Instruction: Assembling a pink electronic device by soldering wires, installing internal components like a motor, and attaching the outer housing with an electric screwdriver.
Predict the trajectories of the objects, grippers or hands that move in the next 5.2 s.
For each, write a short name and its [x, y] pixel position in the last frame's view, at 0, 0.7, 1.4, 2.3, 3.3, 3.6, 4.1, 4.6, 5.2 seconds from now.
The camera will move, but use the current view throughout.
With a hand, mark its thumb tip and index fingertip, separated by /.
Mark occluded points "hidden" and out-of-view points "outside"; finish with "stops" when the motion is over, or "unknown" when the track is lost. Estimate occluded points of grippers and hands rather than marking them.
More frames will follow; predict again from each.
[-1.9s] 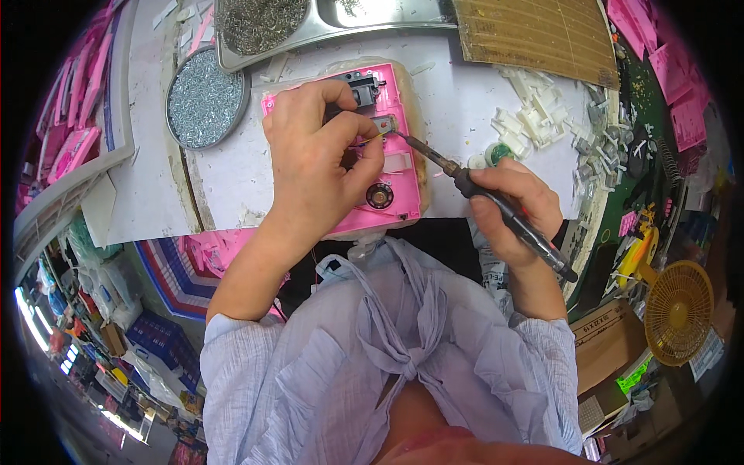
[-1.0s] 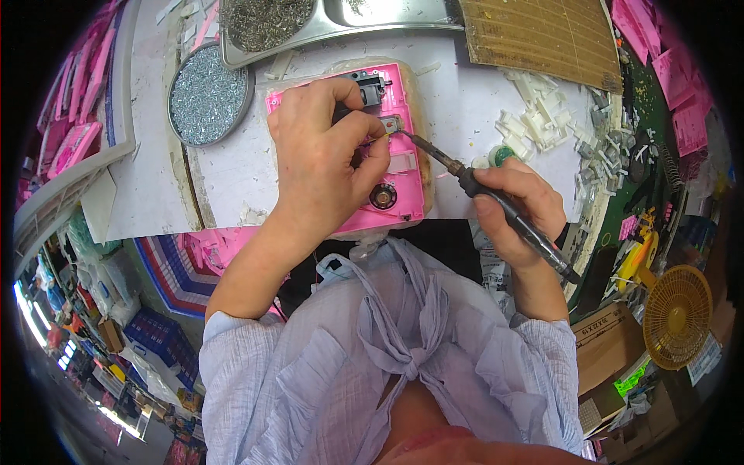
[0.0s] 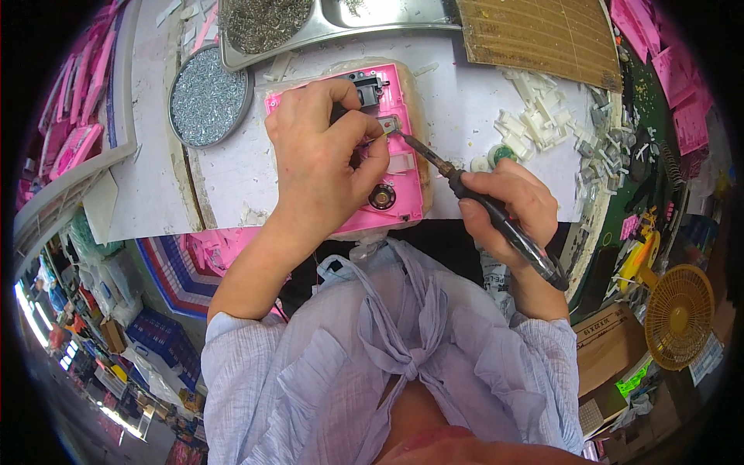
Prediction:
black soldering iron: [480, 199] [498, 203] [497, 202] [482, 187] [499, 192] [502, 195] [502, 195] [502, 188] [500, 194]
thin blue wire: hidden hidden hidden hidden hidden hidden hidden [303, 139] [314, 121]
thin yellow wire: [382, 136] [381, 137] [380, 137] hidden hidden hidden hidden [347, 129] [347, 129]
left hand: [375, 144]/[370, 135] [374, 145]/[368, 136] [369, 148]/[366, 136] [377, 135]/[374, 126] [384, 137]/[378, 130] [383, 134]/[377, 129] [384, 134]/[378, 130] [310, 165]/[282, 126] [291, 148]/[282, 141]
right hand: [459, 202]/[470, 176] [474, 204]/[493, 177] [471, 203]/[490, 178] [457, 191]/[473, 165] [473, 198]/[498, 168] [479, 196]/[501, 167] [477, 196]/[498, 168] [482, 192]/[500, 164] [479, 199]/[500, 170]

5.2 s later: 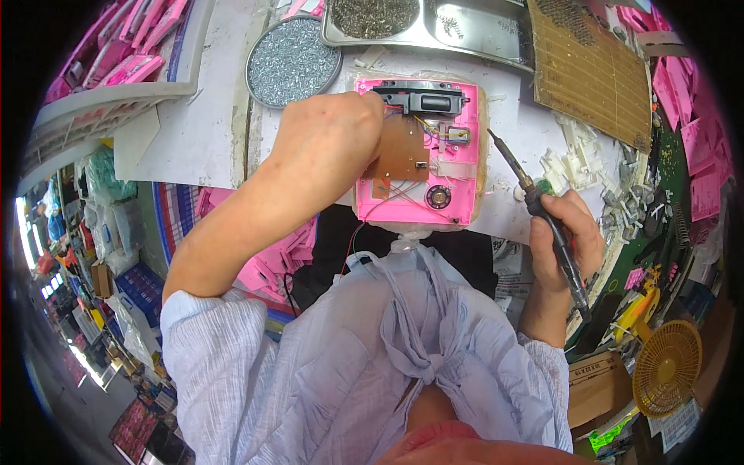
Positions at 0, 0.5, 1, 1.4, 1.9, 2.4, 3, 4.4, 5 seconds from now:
black soldering iron: [543, 214] [534, 208] [492, 123] [475, 115] [474, 117] [488, 156] [496, 198] [495, 185] [493, 179]
thin blue wire: [392, 114] [369, 121] [428, 118] [419, 113] [420, 113] [426, 129] [425, 133] hidden hidden
left hand: [364, 132]/[358, 122] [335, 128]/[338, 117] [418, 124]/[418, 113] [410, 120]/[408, 109] [412, 126]/[411, 118] [409, 126]/[403, 119] stops
right hand: [524, 215]/[547, 194] [514, 210]/[538, 187] [453, 137]/[471, 79] [434, 119]/[443, 64] [433, 117]/[443, 66] [448, 156]/[472, 117] [473, 191]/[490, 169] [480, 180]/[485, 158] [475, 175]/[483, 152]

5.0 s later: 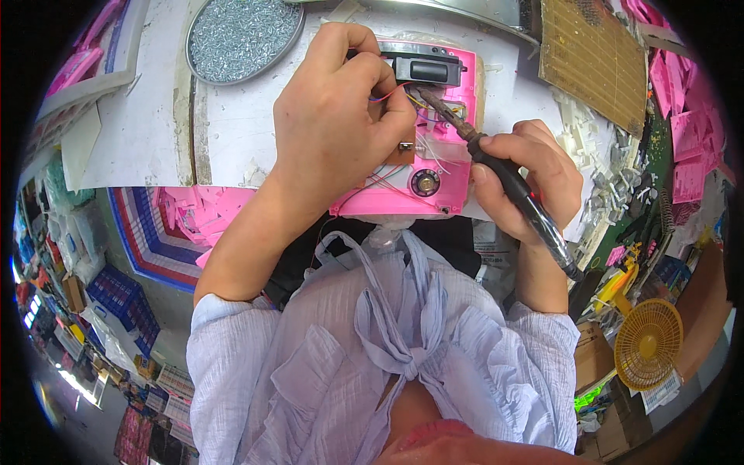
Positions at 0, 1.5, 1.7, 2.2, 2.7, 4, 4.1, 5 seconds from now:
black soldering iron: [496, 167] [546, 192] [555, 187] [554, 226] [521, 234] [524, 244] [521, 243] [539, 247]
left hand: [396, 95]/[382, 91] [402, 130]/[407, 110] [429, 160]/[439, 151] [414, 162]/[425, 152] [410, 167]/[423, 156] [408, 174]/[428, 162] [407, 175]/[428, 164] [414, 180]/[423, 168]
right hand: [472, 160]/[488, 136] [522, 187]/[552, 167] [530, 184]/[561, 160] [541, 230]/[551, 201] [496, 229]/[506, 213] [504, 238]/[516, 223] [502, 238]/[512, 224] [523, 244]/[536, 225]

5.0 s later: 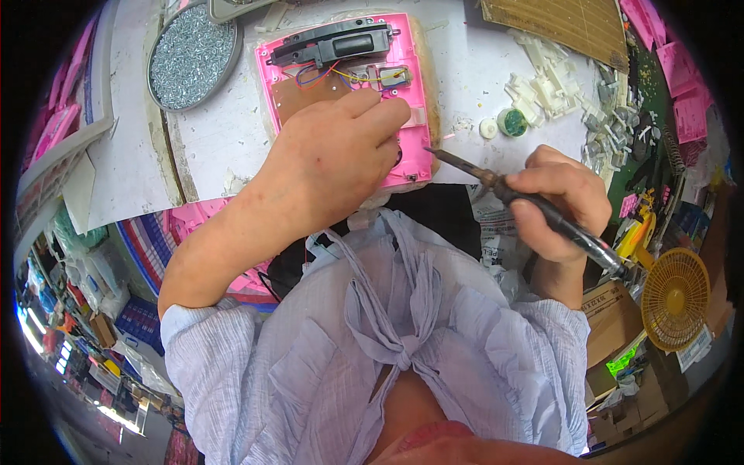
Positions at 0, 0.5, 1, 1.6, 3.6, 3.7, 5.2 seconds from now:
black soldering iron: [525, 201] [657, 253] hidden hidden hidden hidden hidden
left hand: [380, 155]/[386, 141] [355, 146]/[368, 131] [343, 148]/[361, 129] [357, 160]/[379, 134] [379, 83]/[389, 65] [379, 81]/[390, 64] [142, 61]/[195, 18]
right hand: [507, 201]/[516, 177] [663, 247]/[665, 246] [679, 183]/[674, 178] [398, 165]/[418, 154] unknown

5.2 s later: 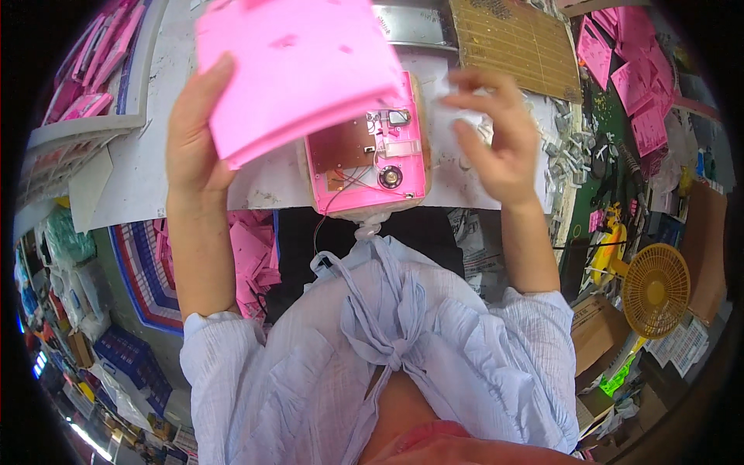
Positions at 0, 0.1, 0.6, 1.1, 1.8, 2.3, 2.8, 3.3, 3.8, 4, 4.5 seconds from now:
pink plastic housing cover: [300, 72] [251, 71] [291, 100] [369, 139] [363, 138] [359, 139] stops
left hand: [223, 65]/[259, 48] [185, 82]/[220, 55] [258, 119]/[255, 90] [346, 146]/[300, 83] [338, 141]/[306, 81] [327, 172]/[302, 128] [323, 171]/[310, 135] [224, 96]/[221, 95] [239, 93]/[234, 93] [296, 103]/[290, 104] [312, 116]/[305, 111]
right hand: [434, 136]/[427, 109] [412, 138]/[408, 120] [420, 120]/[413, 97] [418, 164]/[428, 128] [413, 166]/[417, 130] [410, 173]/[398, 132] [408, 162]/[391, 122] [389, 133]/[392, 119] [247, 62]/[257, 54] [245, 50]/[248, 42] [411, 75]/[414, 67]

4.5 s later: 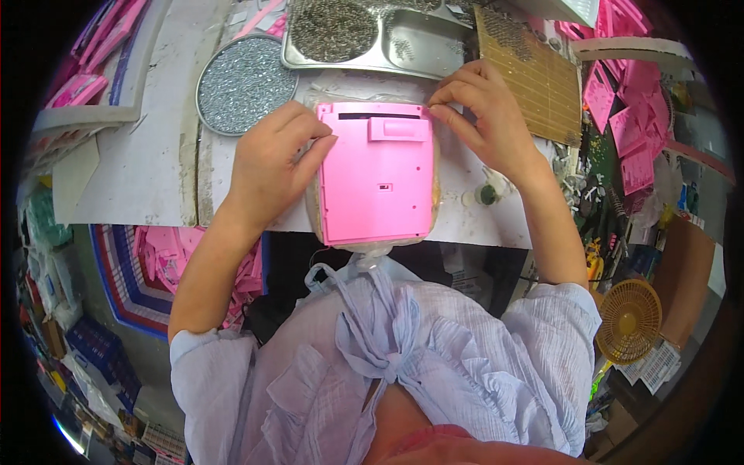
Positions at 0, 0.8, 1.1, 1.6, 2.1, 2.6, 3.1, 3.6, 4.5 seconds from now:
left hand: [328, 141]/[322, 134] [410, 144]/[401, 159] [406, 170]/[418, 158] [344, 128]/[352, 110] [231, 92]/[222, 91] [236, 79]/[227, 80] [228, 125]/[217, 147] [289, 168]/[287, 163] [413, 247]/[410, 259]
right hand: [434, 113]/[438, 104] [421, 150]/[434, 133] [446, 111]/[448, 102] [427, 113]/[429, 106] [416, 96]/[427, 96] [419, 88]/[423, 87] [426, 171]/[429, 164] [432, 171]/[432, 158] [419, 258]/[421, 249]

